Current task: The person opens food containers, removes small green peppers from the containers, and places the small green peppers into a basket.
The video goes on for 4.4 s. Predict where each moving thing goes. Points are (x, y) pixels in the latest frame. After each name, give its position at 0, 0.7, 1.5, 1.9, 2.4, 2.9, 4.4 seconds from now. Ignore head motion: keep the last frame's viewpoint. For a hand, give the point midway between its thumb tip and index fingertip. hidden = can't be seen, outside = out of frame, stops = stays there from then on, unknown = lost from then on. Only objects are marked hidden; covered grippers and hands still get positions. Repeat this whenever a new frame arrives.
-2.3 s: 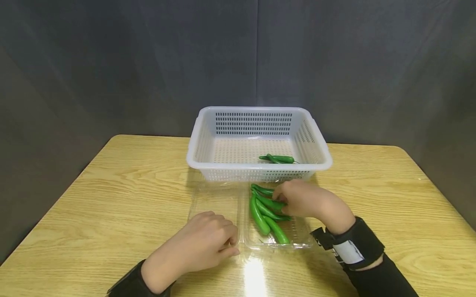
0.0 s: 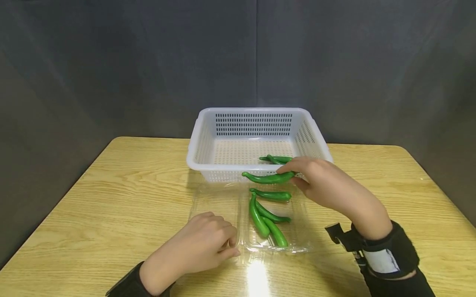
small green pepper: (269, 179) (268, 161) (275, 154) (279, 154) (282, 156) (284, 159) (282, 162)
right hand: (285, 176) (284, 160) (290, 154) (293, 154) (295, 154) stops

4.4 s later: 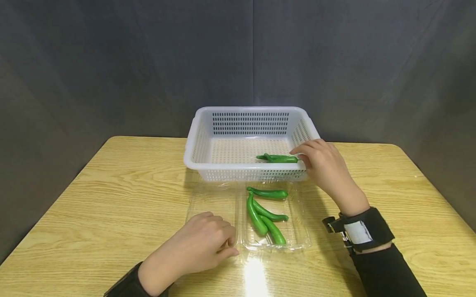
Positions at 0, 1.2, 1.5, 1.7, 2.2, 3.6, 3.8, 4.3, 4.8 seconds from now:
right hand: (295, 155) (286, 160) (281, 174) (279, 183) (276, 202) (270, 211) stops

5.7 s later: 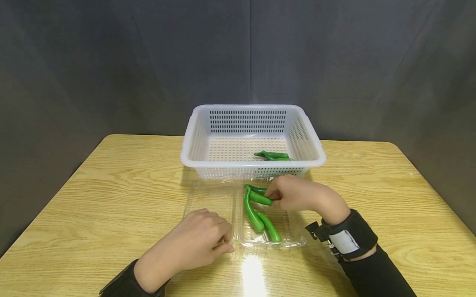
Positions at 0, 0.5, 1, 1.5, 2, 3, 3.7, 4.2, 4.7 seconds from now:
small green pepper: (266, 201) (269, 197) (270, 194) (269, 193) (268, 187) (265, 169) (268, 162) (271, 157) (273, 155)
right hand: (271, 201) (276, 199) (278, 197) (278, 196) (280, 192) (272, 171) (275, 164) (278, 159) (279, 156)

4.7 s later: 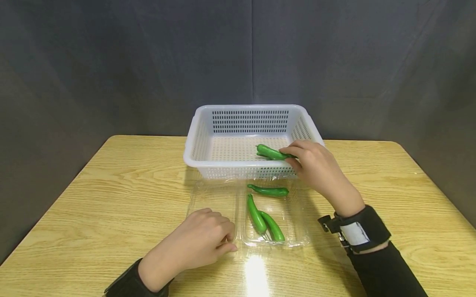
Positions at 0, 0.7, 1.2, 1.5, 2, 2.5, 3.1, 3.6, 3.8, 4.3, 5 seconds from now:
right hand: (282, 156) (288, 154) (290, 153) (289, 152) (287, 152) (281, 155) (274, 170) (271, 185) (272, 191) (272, 200) (271, 211)

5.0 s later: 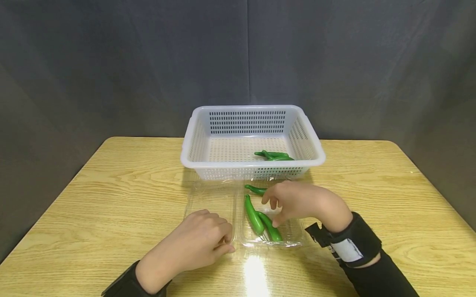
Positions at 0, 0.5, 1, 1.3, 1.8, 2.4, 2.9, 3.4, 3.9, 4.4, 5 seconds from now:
small green pepper: (270, 225) (270, 225) (270, 225) (270, 225) (269, 224) (270, 223) (275, 211) (269, 186) (263, 173) (273, 160) (281, 154)
right hand: (269, 211) (272, 215) (271, 217) (269, 215) (264, 220) (266, 224) (273, 204) (273, 183) (271, 172) (281, 160) (287, 156)

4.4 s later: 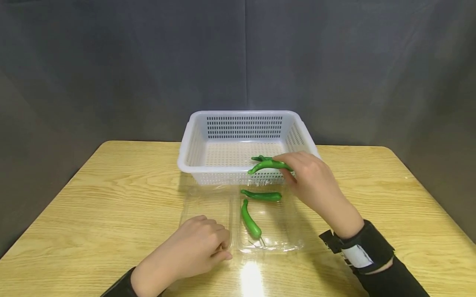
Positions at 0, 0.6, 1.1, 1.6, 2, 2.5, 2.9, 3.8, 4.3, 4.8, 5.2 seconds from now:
small green pepper: (270, 164) (278, 158) (283, 156) (286, 156) (288, 155) (287, 158) (288, 162) (284, 163) (284, 163) (284, 163) hidden
right hand: (277, 165) (283, 161) (288, 158) (291, 158) (292, 158) (293, 158) (293, 157) (293, 155) (291, 158) (281, 168) (275, 174)

